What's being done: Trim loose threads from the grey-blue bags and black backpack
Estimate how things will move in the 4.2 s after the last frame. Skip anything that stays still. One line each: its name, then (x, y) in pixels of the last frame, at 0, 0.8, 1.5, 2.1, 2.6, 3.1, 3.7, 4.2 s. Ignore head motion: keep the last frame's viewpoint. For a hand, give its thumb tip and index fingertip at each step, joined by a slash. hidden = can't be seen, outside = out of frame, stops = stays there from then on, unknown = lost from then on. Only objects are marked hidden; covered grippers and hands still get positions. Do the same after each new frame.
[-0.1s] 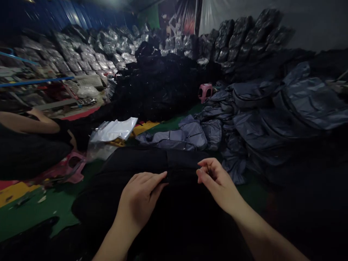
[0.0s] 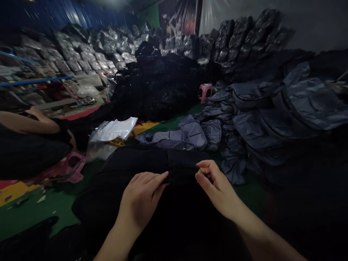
black backpack: (160, 203) (157, 205) (150, 210) (156, 212) (153, 210) (170, 200) (184, 198) (177, 204)
small thread snips: (209, 176) (187, 190) (180, 220) (181, 227) (179, 223) (208, 212) (240, 200) (235, 215)
left hand: (165, 183)/(169, 174) (161, 186)/(166, 176) (147, 222)/(153, 209) (165, 181)/(167, 181) (155, 158)/(153, 159) (178, 168)/(178, 156) (196, 159)/(192, 153) (192, 160)/(190, 157)
right hand: (198, 173)/(198, 168) (181, 197)/(180, 182) (178, 227)/(170, 215) (181, 232)/(172, 221) (179, 229)/(170, 215) (236, 171)/(229, 175) (228, 202)/(222, 184) (227, 212)/(217, 208)

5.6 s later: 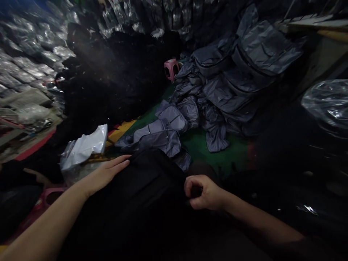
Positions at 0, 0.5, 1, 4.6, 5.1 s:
black backpack: (135, 207) (134, 210) (101, 199) (152, 188) (155, 185)
small thread snips: (196, 191) (199, 197) (189, 154) hidden (197, 173)
right hand: (188, 207)/(190, 199) (195, 215)/(193, 208) (179, 157)/(177, 149) unknown

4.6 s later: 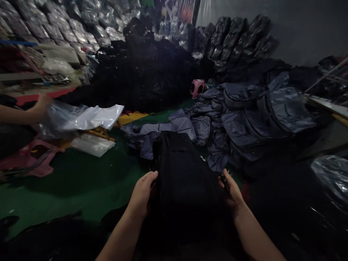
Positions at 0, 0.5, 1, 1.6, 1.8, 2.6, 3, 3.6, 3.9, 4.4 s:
black backpack: (184, 181) (180, 180) (180, 184) (188, 185) (188, 186) (162, 187) (164, 187) (180, 192) (179, 189) (178, 183)
small thread snips: hidden (223, 186) (211, 186) (225, 182) (223, 181) hidden hidden (213, 189) (209, 184) (208, 174)
left hand: (159, 173)/(159, 178) (158, 165)/(158, 169) (163, 168)/(161, 170) (171, 180)/(170, 184) (170, 181)/(169, 184) (143, 156)/(147, 157) (138, 156)/(142, 157) (172, 172)/(177, 164) (183, 174)/(185, 174) (168, 156)/(169, 154)

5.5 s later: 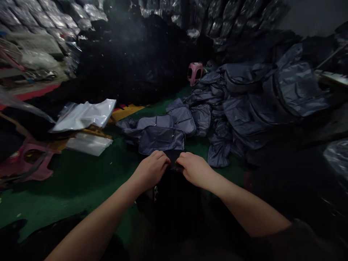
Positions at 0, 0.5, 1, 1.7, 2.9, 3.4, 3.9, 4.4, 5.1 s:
small thread snips: (177, 166) (207, 165) (203, 183) (205, 184) (177, 208) (178, 207) (180, 205) stops
left hand: (168, 165)/(170, 165) (143, 170)/(137, 163) unknown
right hand: (182, 168)/(179, 168) (197, 166)/(200, 162) (194, 184)/(193, 173) (196, 184)/(194, 172) (175, 212)/(169, 210) (174, 210)/(169, 208) (176, 206)/(171, 205) stops

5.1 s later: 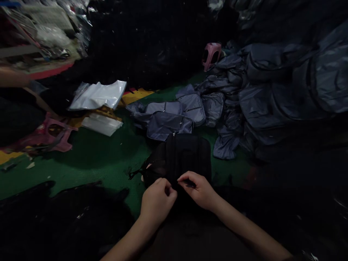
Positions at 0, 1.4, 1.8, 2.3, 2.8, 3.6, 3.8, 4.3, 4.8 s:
black backpack: (182, 170) (179, 172) (181, 174) (182, 174) (181, 164) (187, 158) (199, 160) (195, 166) (165, 155)
small thread snips: (189, 184) (204, 160) (216, 177) (221, 167) (225, 154) (261, 133) hidden hidden hidden
left hand: (169, 189)/(170, 192) (126, 170)/(124, 172) (154, 189)/(157, 198) (155, 175)/(160, 172) (144, 157)/(152, 150) (136, 125)/(148, 121) (158, 138)/(158, 135) (154, 131)/(147, 141) (122, 123)/(123, 131)
right hand: (183, 186)/(178, 182) (199, 163)/(201, 159) (208, 175)/(208, 175) (212, 165)/(216, 173) (218, 153)/(218, 161) (246, 129)/(242, 137) (270, 112)/(258, 118) (278, 100)/(269, 131) (225, 156)/(216, 158)

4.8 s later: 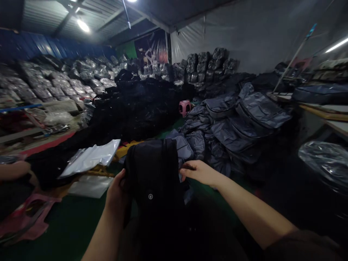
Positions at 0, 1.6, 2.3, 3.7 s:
black backpack: (154, 185) (155, 212) (170, 202) (170, 202)
small thread snips: hidden (194, 205) (194, 193) (212, 186)
right hand: (181, 174)/(182, 178) (187, 215)/(189, 222) (187, 197)/(188, 199) (203, 186)/(203, 184)

